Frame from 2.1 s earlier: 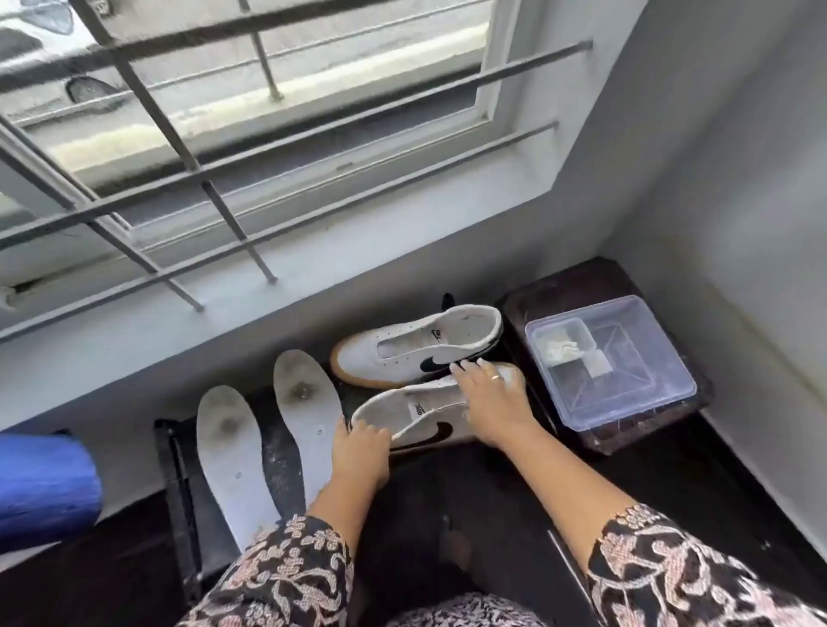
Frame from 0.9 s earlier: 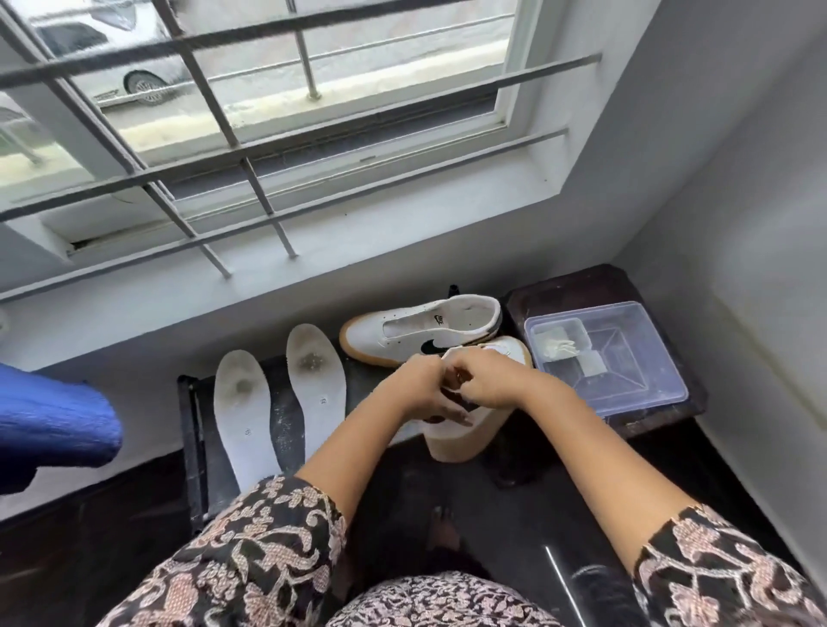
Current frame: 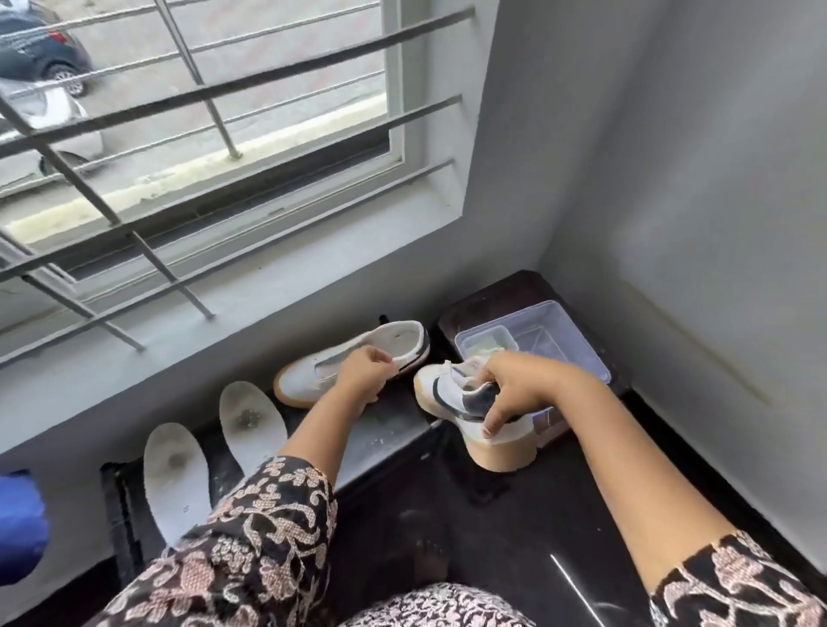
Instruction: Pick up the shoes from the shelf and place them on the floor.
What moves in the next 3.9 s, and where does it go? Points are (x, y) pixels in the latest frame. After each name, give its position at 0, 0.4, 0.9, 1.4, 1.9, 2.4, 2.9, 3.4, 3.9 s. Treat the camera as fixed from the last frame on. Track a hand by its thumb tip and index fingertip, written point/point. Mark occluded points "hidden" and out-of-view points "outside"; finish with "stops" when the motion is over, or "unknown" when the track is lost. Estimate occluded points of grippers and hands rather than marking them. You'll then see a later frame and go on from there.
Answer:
white Nike sneaker: (468, 407) (502, 387) (527, 374) (491, 450) outside outside (604, 615) (564, 567) (543, 561)
white Nike sneaker: (342, 366) (346, 369) (346, 379) (346, 398) (423, 508) (526, 568) (549, 538) (525, 523) (512, 519)
left hand: (396, 367)/(392, 362) (439, 356)/(418, 337) (432, 367)/(422, 370) (392, 380)/(373, 378) (402, 598)/(441, 513) outside/(533, 607) (530, 591)/(563, 571) (500, 547)/(514, 548) (478, 543)/(487, 549)
right hand: (482, 433)/(490, 406) (530, 429)/(536, 410) (555, 432)/(560, 414) (513, 511)/(524, 483) outside outside (560, 614)/(567, 621) (533, 576)/(536, 581) (510, 594)/(505, 585)

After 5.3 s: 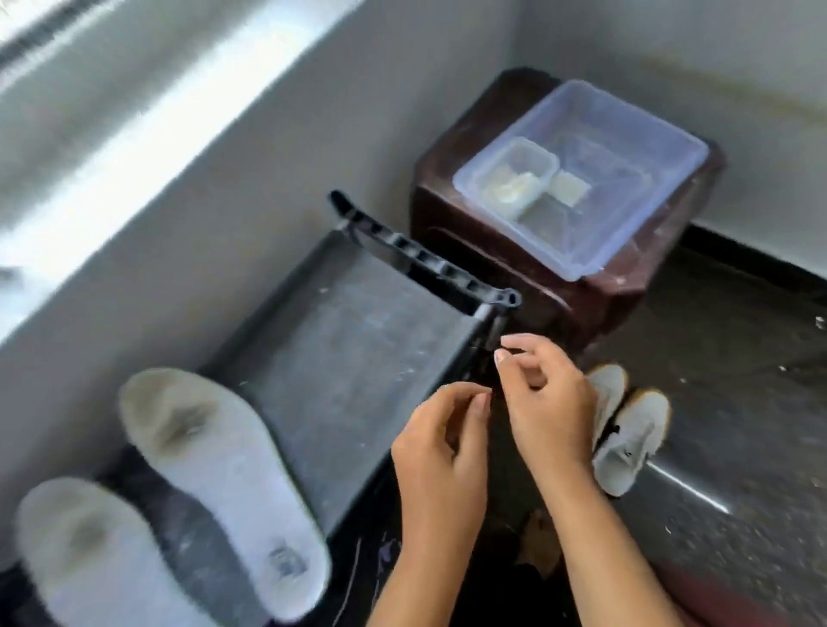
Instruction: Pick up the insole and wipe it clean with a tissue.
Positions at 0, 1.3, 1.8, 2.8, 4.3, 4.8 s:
stained white Nike insole: (235, 478) (241, 442) (333, 325) (356, 306) (352, 317) (314, 375)
white tissue: (512, 189) (512, 189) (512, 189) (513, 183) (421, 226) (355, 290)
left hand: (484, 399)/(496, 396) (212, 436)/(199, 436) (313, 333)/(295, 318) (332, 313)/(317, 301) (324, 319)/(309, 309) (292, 357)/(277, 352)
right hand: (500, 350)/(497, 343) (291, 402)/(264, 389) (377, 279)/(364, 265) (492, 185)/(507, 214) (424, 195)/(416, 191) (358, 295)/(365, 284)

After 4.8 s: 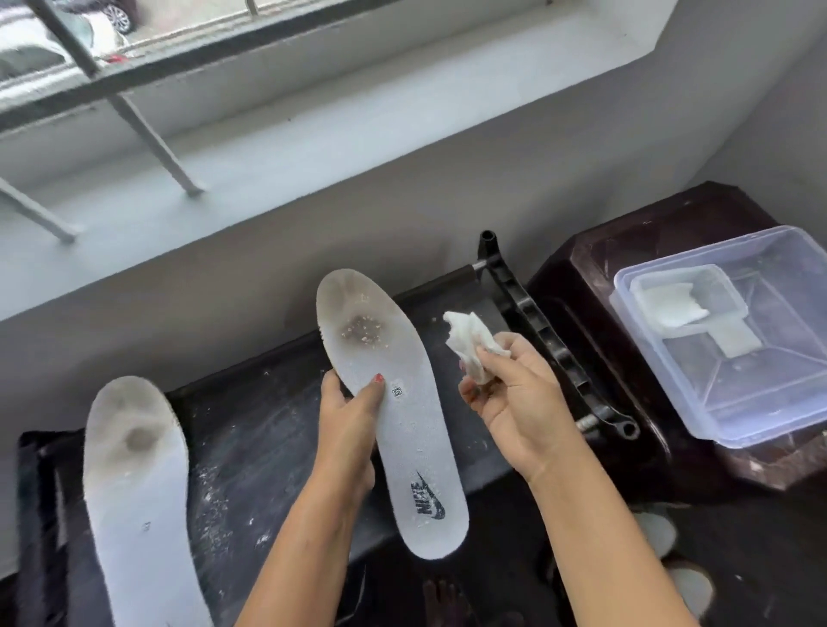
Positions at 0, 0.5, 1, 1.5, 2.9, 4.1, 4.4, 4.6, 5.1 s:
stained white Nike insole: (397, 408) (340, 482) outside (332, 600) (418, 508) (388, 532) (435, 553) (431, 544) (428, 551)
white tissue: (470, 343) (388, 456) outside (354, 618) (302, 519) (294, 491) (315, 443) (280, 498) (283, 456)
left hand: (380, 375)/(369, 363) (322, 485)/(326, 463) outside (278, 607)/(315, 559) (265, 519)/(317, 480) (277, 517)/(313, 488) (302, 519)/(329, 494) (295, 518)/(328, 492) (309, 520)/(347, 505)
right hand: (474, 352)/(490, 348) (409, 497)/(366, 478) outside outside (292, 545)/(262, 531) (314, 525)/(289, 526) (332, 493)/(309, 459) (292, 558)/(275, 515) (308, 515)/(279, 481)

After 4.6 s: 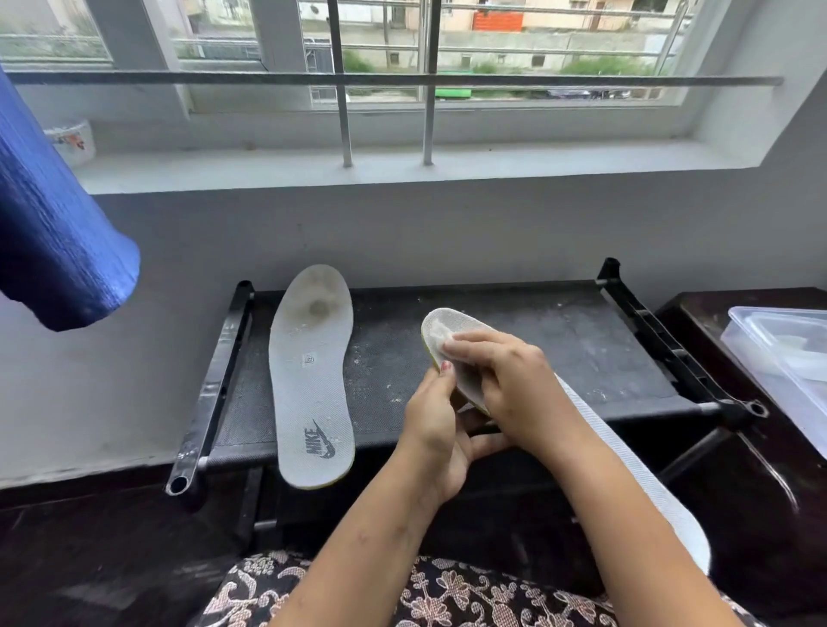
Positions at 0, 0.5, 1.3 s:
white tissue: (443, 341) (447, 321) (441, 348)
left hand: (451, 360)/(482, 349) (466, 359)/(498, 361) (439, 356)/(473, 354)
right hand: (461, 361)/(438, 350) (462, 361)/(444, 331) (458, 362)/(446, 362)

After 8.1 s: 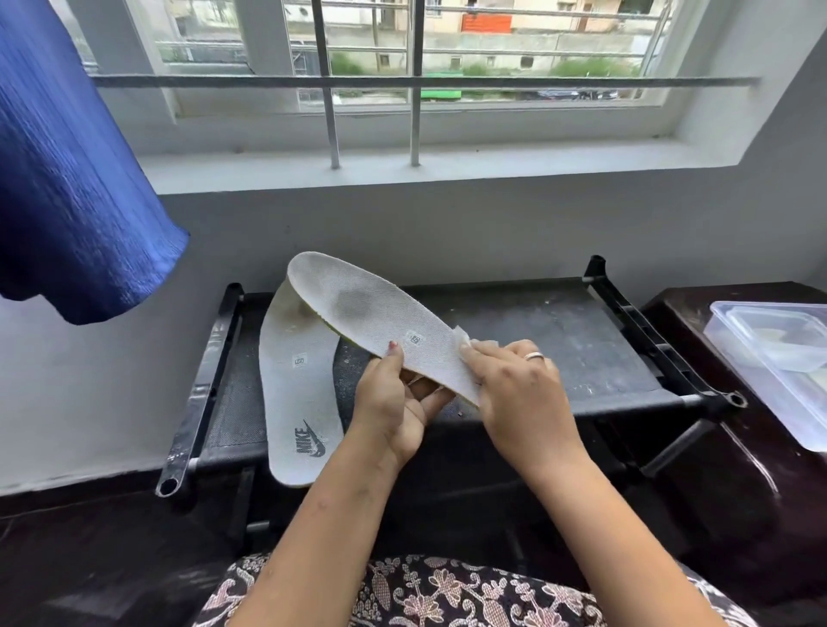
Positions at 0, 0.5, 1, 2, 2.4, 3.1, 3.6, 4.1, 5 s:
stained white Nike insole: hidden hidden (395, 336) (384, 334) (396, 336) (462, 361) (465, 363) (476, 376) (494, 405)
white tissue: hidden hidden (474, 336) (499, 348) (465, 374) (453, 348) (452, 336) (460, 327) (474, 305)

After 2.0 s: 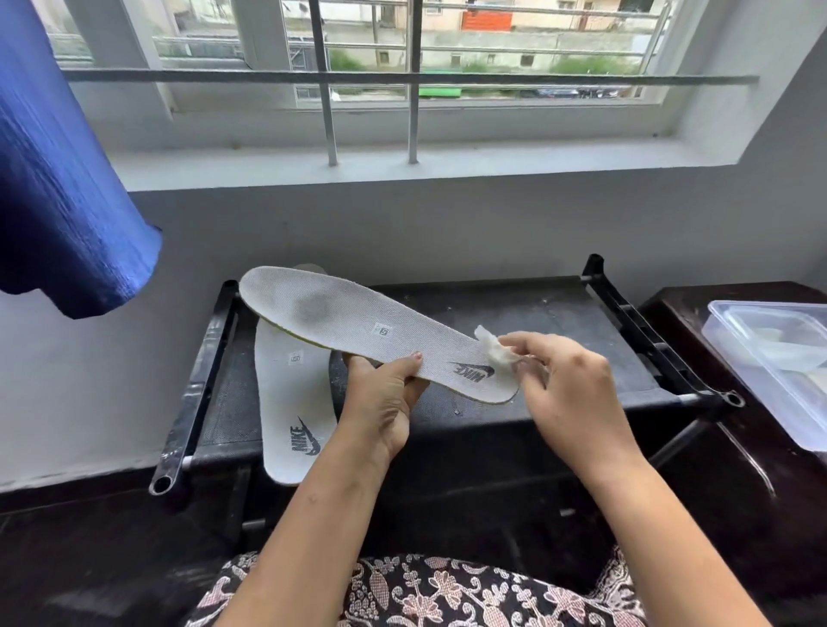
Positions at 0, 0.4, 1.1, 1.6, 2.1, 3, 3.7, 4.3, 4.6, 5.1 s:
stained white Nike insole: (380, 332) (392, 334) (459, 359) (462, 361) (472, 375) (490, 404) (501, 412) (448, 347) (401, 334) (379, 330)
white tissue: (496, 346) (461, 373) (450, 346) (449, 334) (457, 326) (471, 303) (552, 286) (454, 368) (457, 399) (502, 414)
left hand: (424, 356)/(397, 336) (433, 359)/(411, 331) (458, 375)/(460, 328) (458, 376)/(462, 333) (471, 385)/(480, 339) (489, 419)/(501, 348) (485, 424)/(510, 360) (450, 372)/(445, 311) (415, 353)/(401, 320) (396, 350)/(370, 314)
right hand: (521, 363)/(498, 344) (479, 394)/(457, 374) (473, 370)/(454, 356) (473, 356)/(455, 344) (481, 353)/(461, 334) (497, 337)/(474, 314) (572, 318)/(554, 289) (494, 378)/(463, 383) (490, 398)/(471, 411) (531, 400)/(510, 420)

